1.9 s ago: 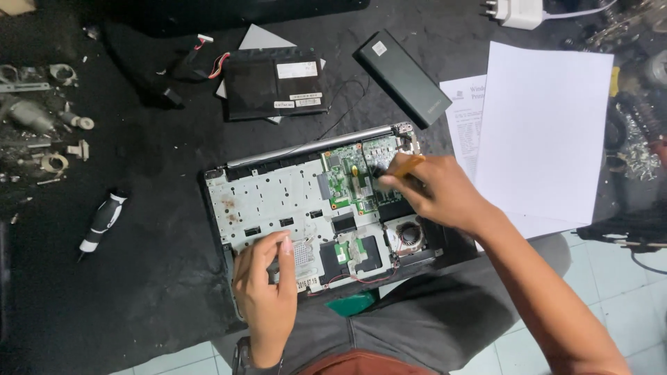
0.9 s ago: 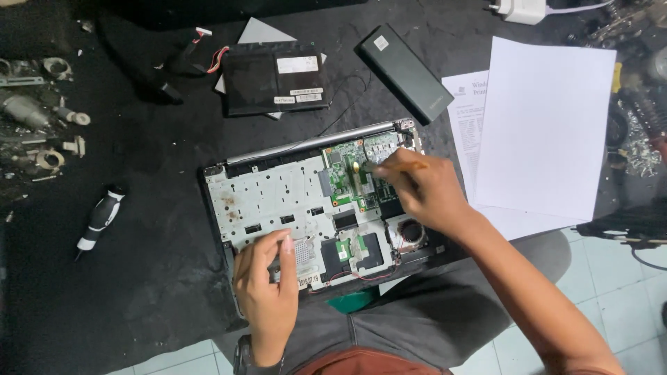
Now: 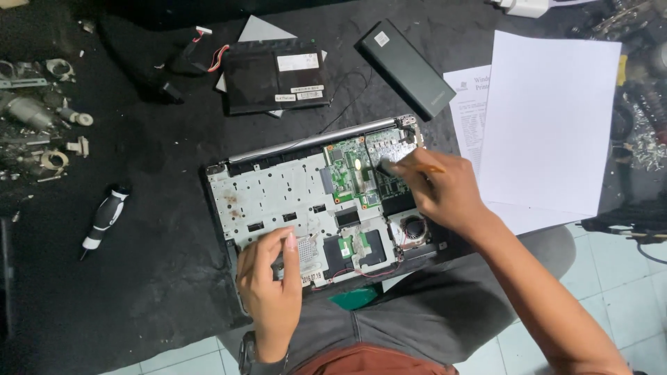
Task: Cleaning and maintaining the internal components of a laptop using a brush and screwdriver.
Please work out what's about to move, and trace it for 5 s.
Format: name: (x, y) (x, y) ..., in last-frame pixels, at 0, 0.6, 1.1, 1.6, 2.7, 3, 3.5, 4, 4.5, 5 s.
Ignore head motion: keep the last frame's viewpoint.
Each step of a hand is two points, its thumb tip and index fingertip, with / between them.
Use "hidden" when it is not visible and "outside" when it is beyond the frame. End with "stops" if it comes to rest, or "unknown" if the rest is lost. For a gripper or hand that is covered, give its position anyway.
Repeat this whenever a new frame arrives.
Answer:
orange-handled brush: (419, 168) (487, 156) (461, 205) (447, 161) (433, 195) (426, 199) (443, 147) (383, 141) (366, 161) (284, 162)
right hand: (396, 166)/(407, 175) (484, 146)/(471, 171) (454, 207)/(442, 198) (440, 155)/(442, 158) (419, 190)/(418, 202) (412, 193)/(407, 203) (428, 139)/(432, 148) (369, 140)/(376, 156) (345, 169)/(354, 175) (270, 173)/(274, 165)

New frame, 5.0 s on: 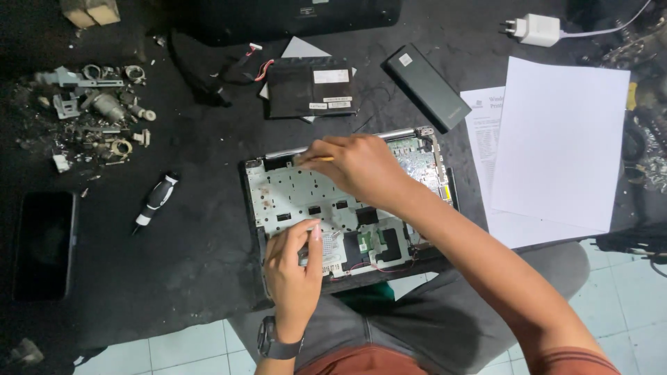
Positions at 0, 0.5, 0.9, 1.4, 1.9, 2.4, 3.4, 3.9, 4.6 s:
orange-handled brush: (316, 159) (459, 130) (485, 135) (495, 209) (500, 192) (482, 132) (452, 135) (407, 163) (433, 176)
right hand: (303, 167)/(306, 162) (455, 136)/(444, 139) (479, 125)/(470, 143) (490, 196)/(478, 217) (498, 179)/(485, 194) (477, 123)/(468, 138) (449, 127)/(445, 148) (404, 160)/(397, 172) (436, 174)/(424, 181)

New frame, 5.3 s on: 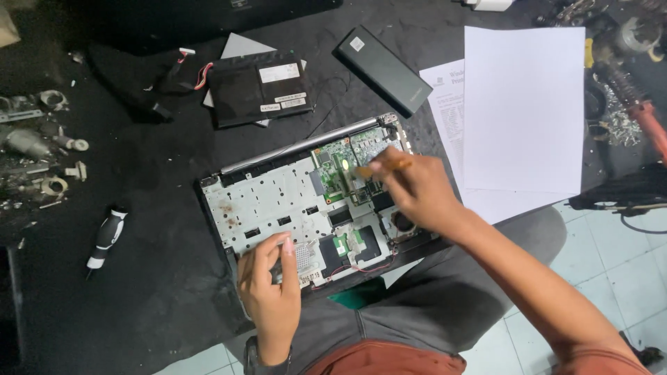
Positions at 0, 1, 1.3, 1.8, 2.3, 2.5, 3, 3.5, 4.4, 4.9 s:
orange-handled brush: (380, 168) (391, 199) (407, 190) (447, 182) (464, 192) (460, 140) (433, 111) (330, 173) (321, 171) (394, 131)
small silver heatsink: (298, 258) (300, 257) (298, 259) (300, 256) (299, 256) (299, 253) (299, 255) (300, 253) (296, 256) (201, 237)
left hand: (289, 246)/(287, 236) (289, 246)/(288, 236) (289, 248)/(287, 237) (288, 247)/(286, 235) (289, 246)/(287, 235) (288, 243)/(291, 233) (291, 245)/(291, 236) (290, 245)/(291, 235) (308, 256)/(308, 238) (215, 232)/(196, 211)
right hand: (380, 165)/(376, 176) (394, 197)/(389, 210) (417, 194)/(406, 206) (437, 178)/(434, 195) (464, 180)/(455, 205) (451, 133)/(444, 147) (427, 107)/(429, 122) (333, 172)/(328, 186) (314, 174)/(311, 175) (391, 141)/(380, 129)

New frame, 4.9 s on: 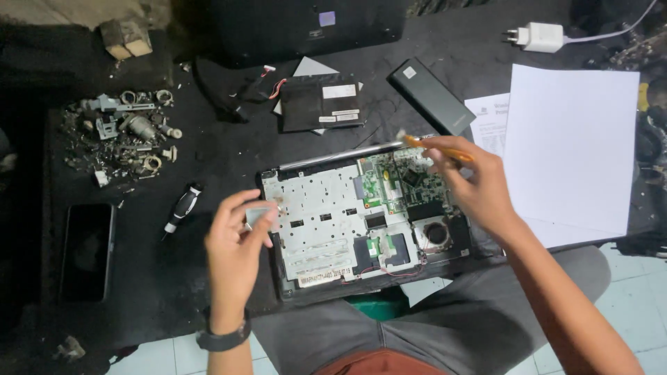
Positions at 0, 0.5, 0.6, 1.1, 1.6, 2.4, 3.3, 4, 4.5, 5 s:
orange-handled brush: (436, 147) (459, 229) (484, 224) (496, 186) (499, 179) stops
small silver heatsink: (261, 216) (312, 104) (315, 101) (323, 100) stops
left hand: (271, 214)/(260, 195) (304, 105)/(311, 101) (310, 99)/(312, 88) (349, 138)/(347, 125) (368, 209)/(363, 171) (369, 208)/(367, 176) (458, 231)/(452, 204) (457, 233)/(454, 205) (460, 230)/(453, 207) (446, 221)/(439, 196)
right hand: (432, 155)/(423, 145) (457, 231)/(457, 228) (482, 229)/(482, 224) (496, 198)/(506, 208) (483, 213)/(486, 212) (473, 209)/(476, 204) (466, 205)/(458, 204) (467, 205)/(457, 204) (469, 206)/(456, 207) (472, 201)/(478, 189)

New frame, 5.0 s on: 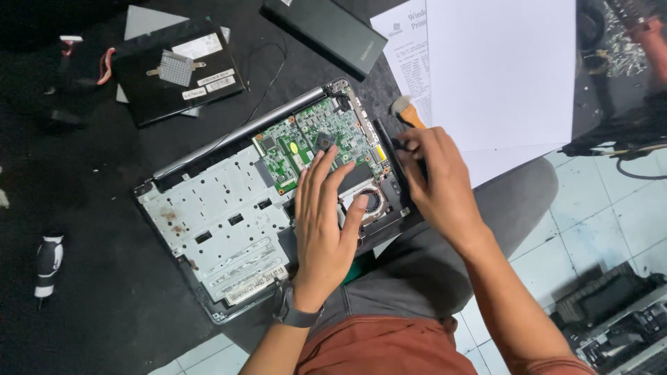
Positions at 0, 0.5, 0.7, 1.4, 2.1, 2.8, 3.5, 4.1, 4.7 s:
thin black screwdriver: (394, 162) (401, 164) (420, 171) (444, 185) (425, 204) (407, 233) (412, 225) (411, 235) (416, 226)
left hand: (366, 196)/(355, 163) (363, 232)/(361, 206) (347, 240)/(352, 219) (350, 228)/(355, 210) stops
right hand: (399, 154)/(402, 138) (409, 165)/(406, 134) (424, 156)/(434, 136) (448, 189)/(485, 140) (429, 206)/(462, 196) (407, 220)/(437, 246) (405, 223)/(437, 216) (393, 228)/(433, 230) (402, 219)/(452, 212)

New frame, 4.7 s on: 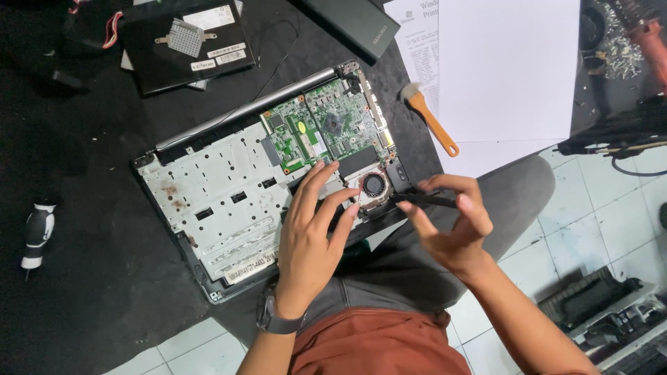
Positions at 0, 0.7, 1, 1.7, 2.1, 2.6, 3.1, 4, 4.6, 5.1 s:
thin black screwdriver: (428, 200) (428, 206) (430, 200) (428, 202) (433, 201) (447, 199) (406, 179) (377, 171) (424, 170) (441, 202)
left hand: (357, 205)/(359, 191) (357, 206)/(358, 191) (358, 206)/(357, 191) (357, 206)/(358, 192) (356, 207)/(358, 192) (357, 206)/(358, 191) (335, 216)/(339, 211) (96, 143)/(91, 144) (324, 203)/(325, 183) (358, 217)/(351, 168)
right hand: (407, 203)/(461, 192) (409, 205)/(457, 204) (410, 202)/(465, 195) (409, 207)/(458, 197) (407, 205)/(471, 193) (420, 203)/(501, 188) (383, 191)/(463, 150) (365, 176)/(422, 140) (398, 169)/(486, 153) (424, 196)/(489, 189)

